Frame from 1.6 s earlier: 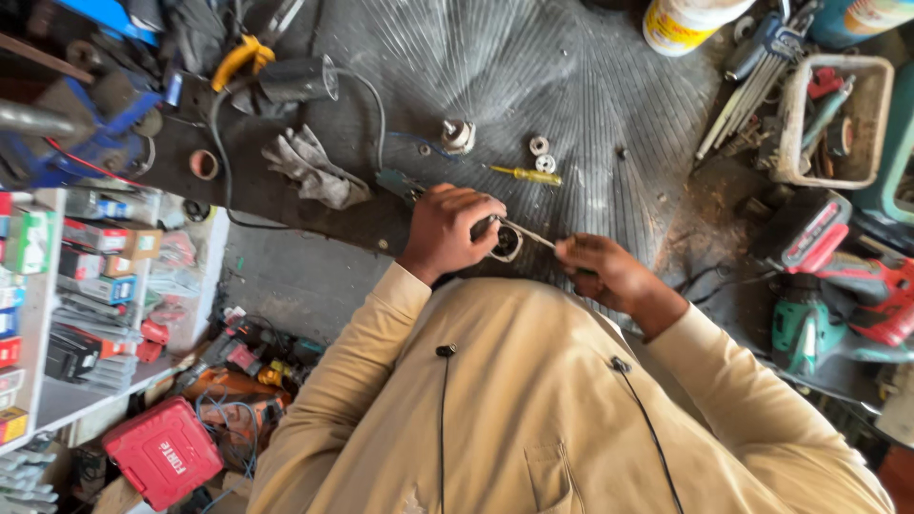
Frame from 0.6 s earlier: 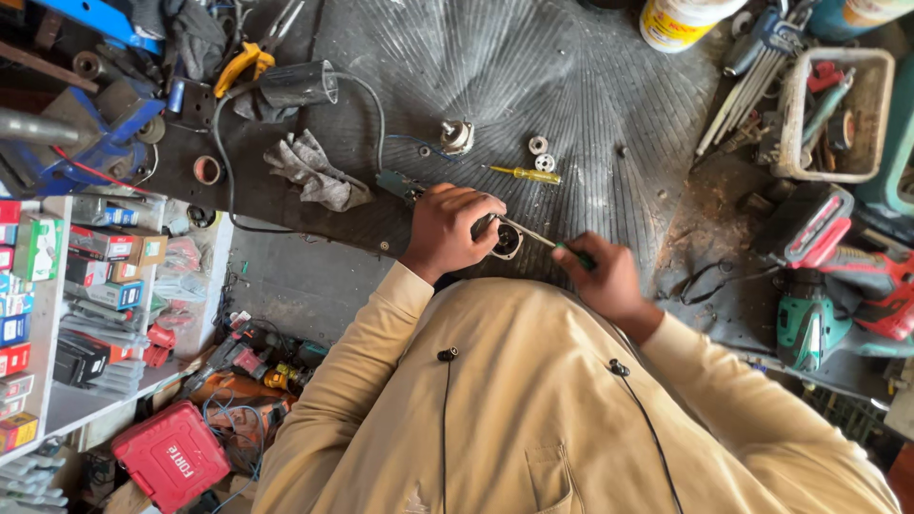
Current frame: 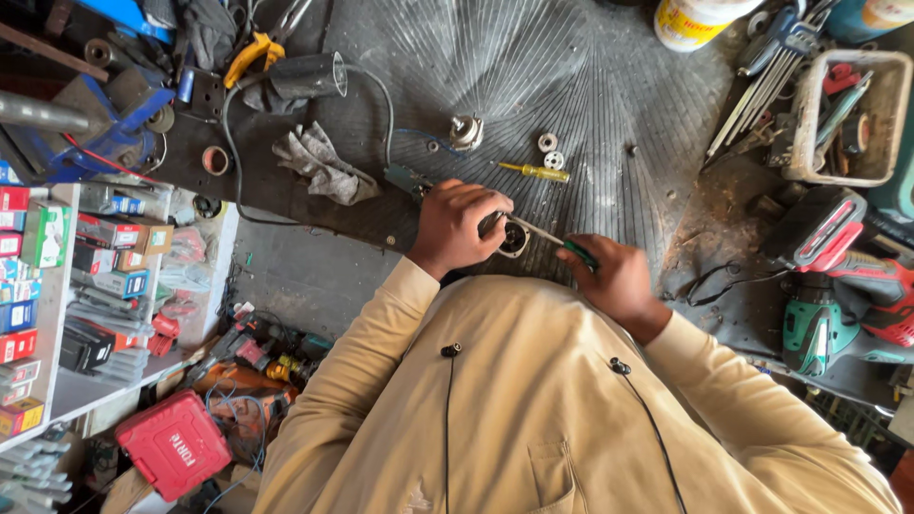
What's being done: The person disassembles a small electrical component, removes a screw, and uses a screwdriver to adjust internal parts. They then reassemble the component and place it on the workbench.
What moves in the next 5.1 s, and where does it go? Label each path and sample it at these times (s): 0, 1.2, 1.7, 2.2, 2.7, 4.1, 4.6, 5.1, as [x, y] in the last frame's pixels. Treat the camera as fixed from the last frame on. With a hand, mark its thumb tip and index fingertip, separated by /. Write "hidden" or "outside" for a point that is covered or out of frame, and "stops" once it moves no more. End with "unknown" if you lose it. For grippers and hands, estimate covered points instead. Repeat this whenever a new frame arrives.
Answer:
green-handled screwdriver: [560, 243] [564, 239] [562, 236] [563, 236] [559, 238] outside [754, 7] [767, 49]
angle grinder body with metal gear head: [471, 214] [471, 211] [471, 208] [471, 208] [473, 210] [478, 194] [478, 194] [476, 204]
left hand: [501, 217]/[502, 210] [502, 213]/[504, 205] [504, 212]/[505, 205] [503, 212]/[504, 205] [502, 213]/[504, 206] [510, 221]/[490, 186] [495, 230]/[512, 168] [500, 236]/[511, 182]
right hand: [563, 248]/[573, 247] [560, 255]/[578, 240] [566, 248]/[582, 239] [569, 242]/[575, 248] [560, 249]/[577, 242] outside unknown

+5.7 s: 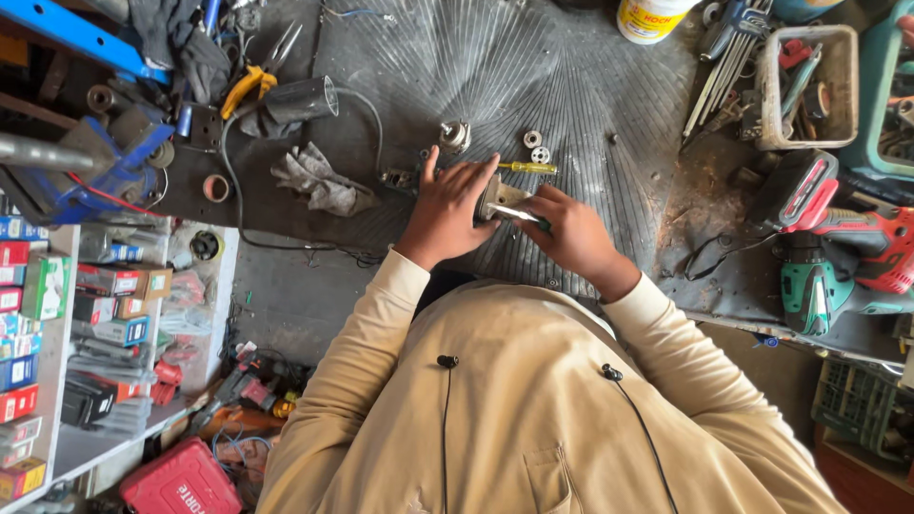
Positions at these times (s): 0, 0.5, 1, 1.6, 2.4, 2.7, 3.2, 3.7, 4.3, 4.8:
green-handled screwdriver: [528, 217] [517, 213] [509, 206] [557, 244] [555, 238] stops
left hand: [496, 223]/[495, 154] [496, 219]/[495, 151] [496, 218]/[496, 150] [514, 223]/[497, 152] [514, 219]/[498, 155] [512, 221]/[498, 156] [512, 222]/[498, 158] [508, 224]/[498, 157] [501, 224]/[498, 159] [500, 224]/[497, 159]
right hand: [519, 226]/[520, 210] [521, 223]/[506, 208] [509, 216]/[504, 202] [564, 260]/[553, 232] [559, 251]/[556, 234] [561, 248]/[555, 232] [562, 246]/[556, 230] [568, 248]/[558, 227] [562, 244]/[575, 230] [560, 246]/[575, 235]

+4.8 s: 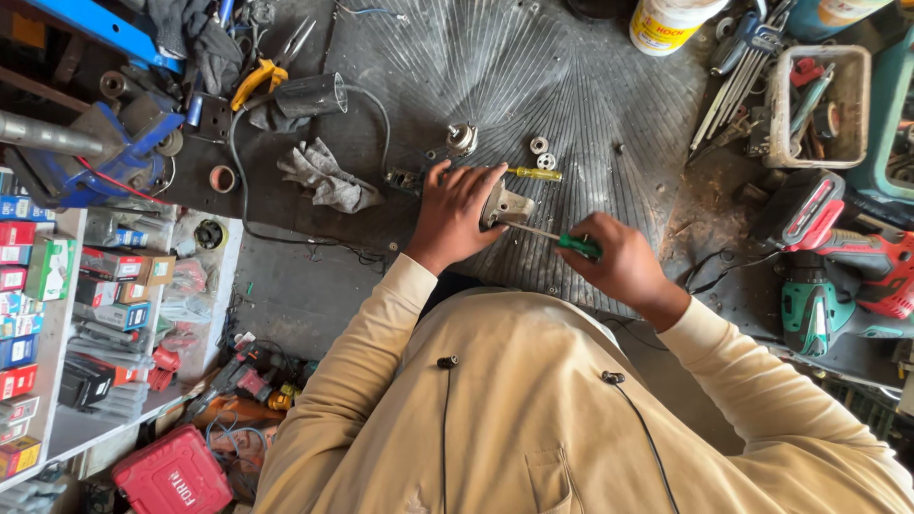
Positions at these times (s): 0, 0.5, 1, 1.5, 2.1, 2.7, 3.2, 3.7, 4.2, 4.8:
green-handled screwdriver: [558, 238] [554, 245] [557, 245] [560, 241] [557, 239] [560, 239] [539, 254] [558, 249] stops
right hand: [562, 253]/[577, 242] [557, 253]/[563, 247] [558, 254]/[563, 260] [561, 252]/[572, 247] [563, 241]/[574, 249] [559, 254]/[573, 246] [544, 265]/[546, 255] [556, 264]/[570, 248] [556, 262]/[568, 247] [564, 261]/[564, 251]

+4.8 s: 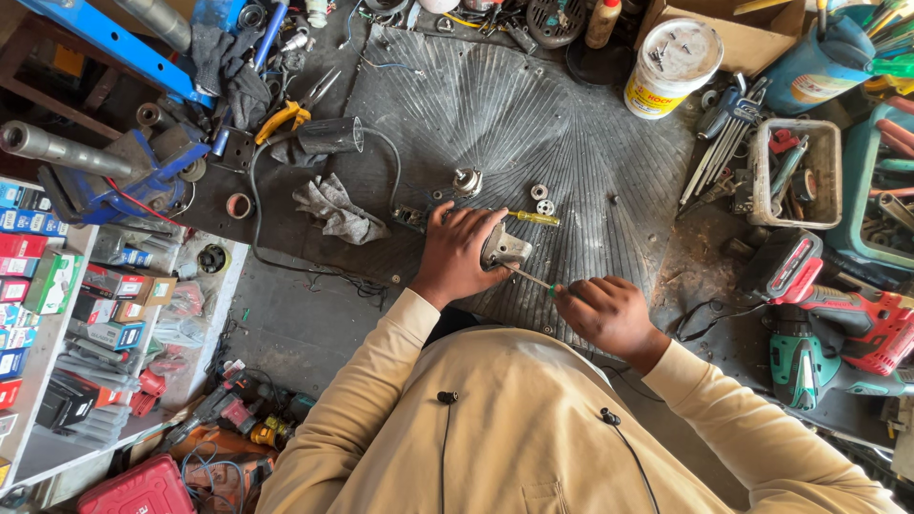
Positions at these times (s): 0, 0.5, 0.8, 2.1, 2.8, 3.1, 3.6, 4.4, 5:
left hand: [515, 267]/[504, 207] [514, 267]/[504, 207] [512, 267]/[503, 208] [497, 281]/[498, 215] stops

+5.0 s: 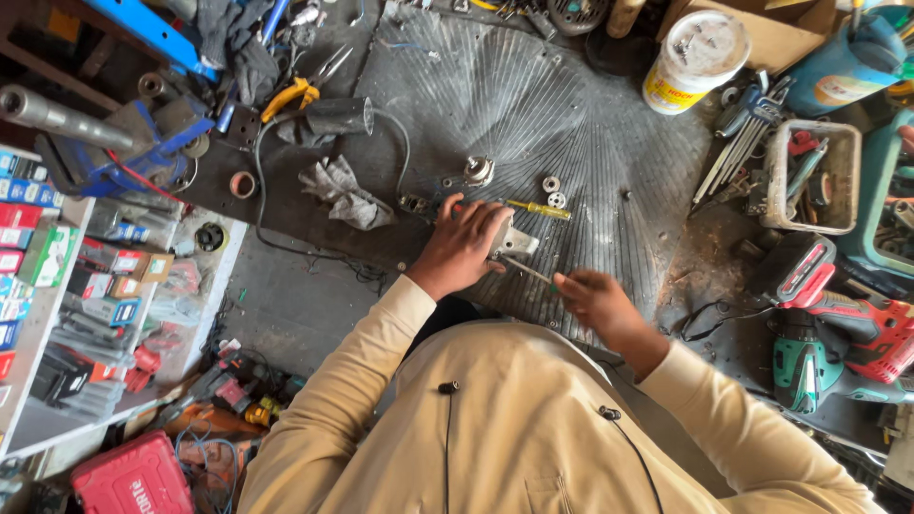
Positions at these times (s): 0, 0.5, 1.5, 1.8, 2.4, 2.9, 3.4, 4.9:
green-handled screwdriver: [551, 281] [553, 281] [550, 283] [550, 278] [550, 282] [553, 279] [537, 276] [756, 47]
right hand: [552, 290]/[559, 287] [554, 297]/[569, 285] [553, 287]/[564, 296] [554, 291]/[563, 286] [548, 295]/[559, 280] [552, 287]/[557, 297] [537, 288]/[555, 290] [734, 29]/[749, 23]

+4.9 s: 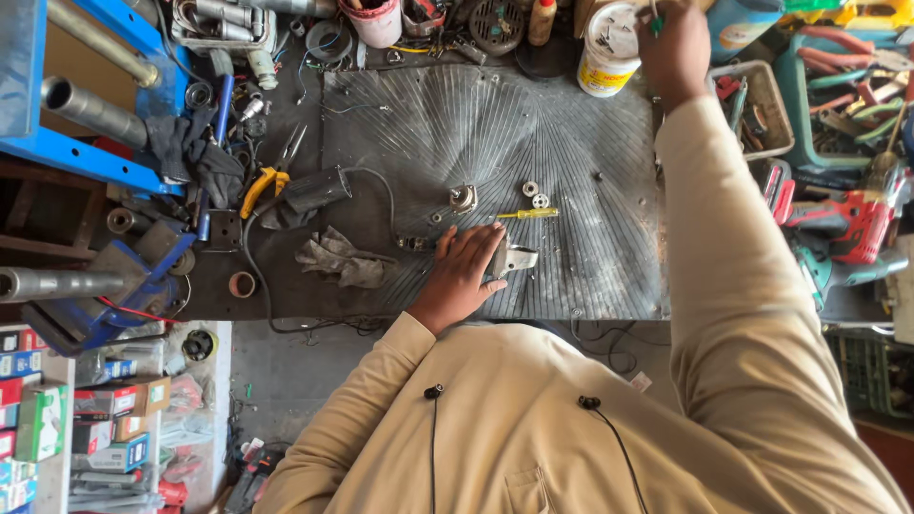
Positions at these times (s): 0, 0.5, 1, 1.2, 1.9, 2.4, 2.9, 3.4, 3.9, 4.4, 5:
green-handled screwdriver: [656, 20] [618, 23] [631, 11] [598, 116] [526, 212] [524, 219] [512, 214] [565, 253] [560, 255] [558, 257] [551, 257]
left hand: [505, 285]/[500, 229] [503, 281]/[496, 225] [494, 281]/[488, 225] [494, 279]/[490, 223] [492, 278]/[485, 217] [494, 280]/[487, 219] [499, 279]/[485, 218] [537, 251]/[464, 196] [530, 252]/[462, 199] [528, 254]/[462, 199] [535, 253]/[461, 199]
right hand: [633, 11]/[643, 2] [596, 27]/[608, 0] [599, 13]/[607, 1] [582, 140]/[571, 127] [497, 230]/[499, 229] [498, 236]/[503, 239] [499, 230]/[506, 223] [572, 270]/[570, 245] [566, 269]/[575, 250] [564, 268]/[572, 252] [555, 270]/[561, 251]

